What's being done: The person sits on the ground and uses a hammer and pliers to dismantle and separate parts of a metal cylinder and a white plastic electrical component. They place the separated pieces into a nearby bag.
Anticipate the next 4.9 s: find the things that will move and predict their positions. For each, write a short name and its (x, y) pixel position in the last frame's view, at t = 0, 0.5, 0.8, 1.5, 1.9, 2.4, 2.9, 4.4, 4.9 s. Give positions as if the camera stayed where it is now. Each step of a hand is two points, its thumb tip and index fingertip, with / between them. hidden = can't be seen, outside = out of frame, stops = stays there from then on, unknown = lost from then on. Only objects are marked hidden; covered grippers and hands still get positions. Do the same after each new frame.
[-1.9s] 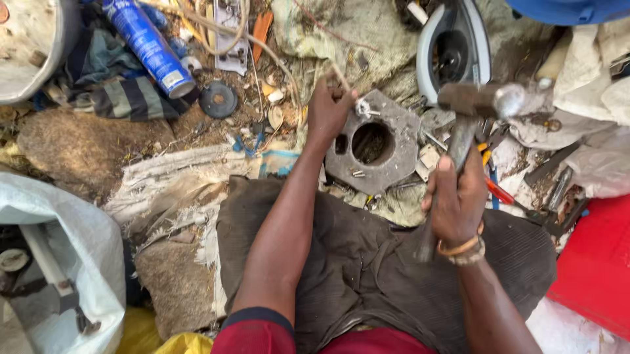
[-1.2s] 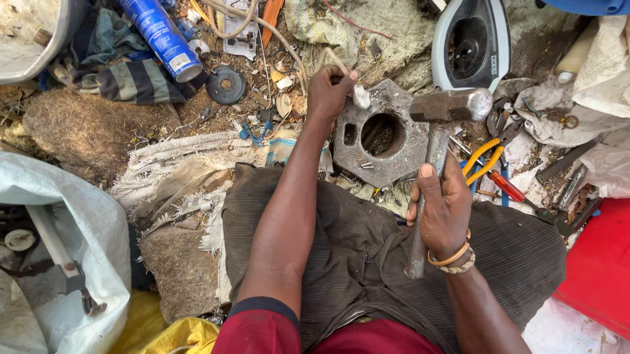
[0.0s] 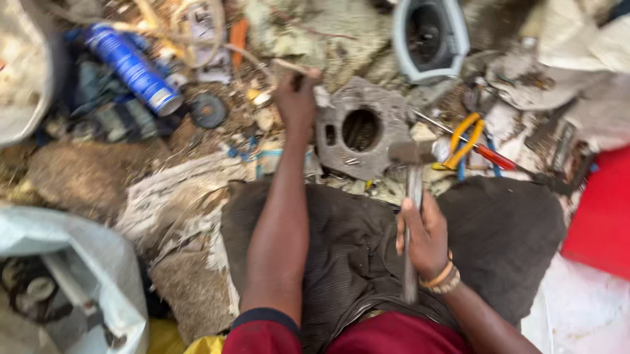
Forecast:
metal-handled hammer: (413, 192) (396, 236) (392, 249) stops
yellow-handled pliers: (466, 136) (466, 136) (460, 122) (428, 198) (398, 196) (423, 189) (419, 219) (426, 208) (409, 186)
white plastic plug: (321, 96) (279, 129) (316, 167) (372, 135) (373, 141) (371, 139) (366, 176) hidden hidden
beige electrical cord: (258, 63) (250, 57) (261, 71) (289, 99) (291, 100) (303, 116) (308, 110) (262, 115) (262, 115)
left hand: (315, 70)/(308, 70) (270, 85)/(279, 90) (298, 136)/(311, 132) (360, 135)/(343, 133) (366, 139)/(353, 142) (359, 172)/(347, 182) (373, 183)/(359, 172) (345, 156)/(330, 146) (336, 146)/(335, 149)
right hand: (409, 205)/(404, 207) (402, 200)/(407, 187) (430, 133)/(473, 97) (411, 185)/(398, 168) (386, 191)/(374, 169) (400, 185)/(411, 155) (397, 209)/(412, 191) (418, 182)/(398, 174) (428, 153)/(424, 152)

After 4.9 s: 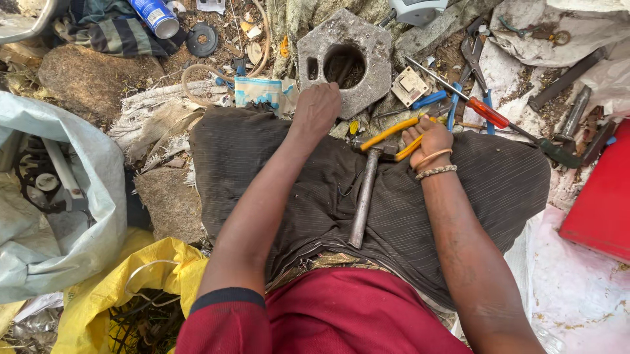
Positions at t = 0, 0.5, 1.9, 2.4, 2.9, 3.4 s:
yellow-handled pliers: (396, 138) (390, 123) stops
left hand: (330, 96)/(328, 98) (337, 94)/(337, 94) (75, 105)/(68, 99) (31, 149)/(35, 149) (59, 183)/(56, 179) (56, 191)/(67, 179)
right hand: (425, 112)/(423, 113) (445, 98)/(456, 91) (266, 35)/(247, 55) (302, 68)/(287, 84) (305, 88)/(292, 101) (306, 100)/(293, 112)

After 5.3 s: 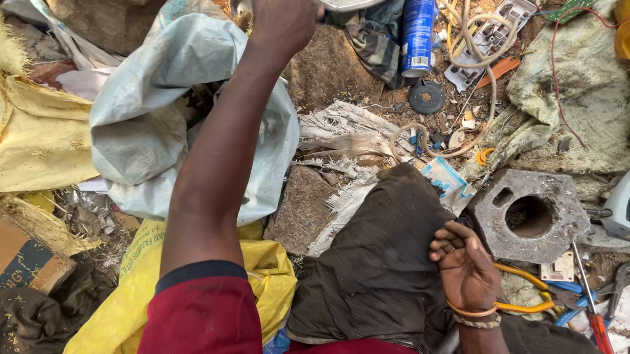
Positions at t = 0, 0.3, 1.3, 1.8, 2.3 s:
left hand: (323, 28)/(298, 14) (326, 85)/(312, 43) (395, 148)/(384, 154) outside outside
right hand: (475, 240)/(451, 224) (471, 241)/(448, 226) (447, 259)/(448, 243) (455, 336)/(458, 323) (459, 348)/(462, 332)

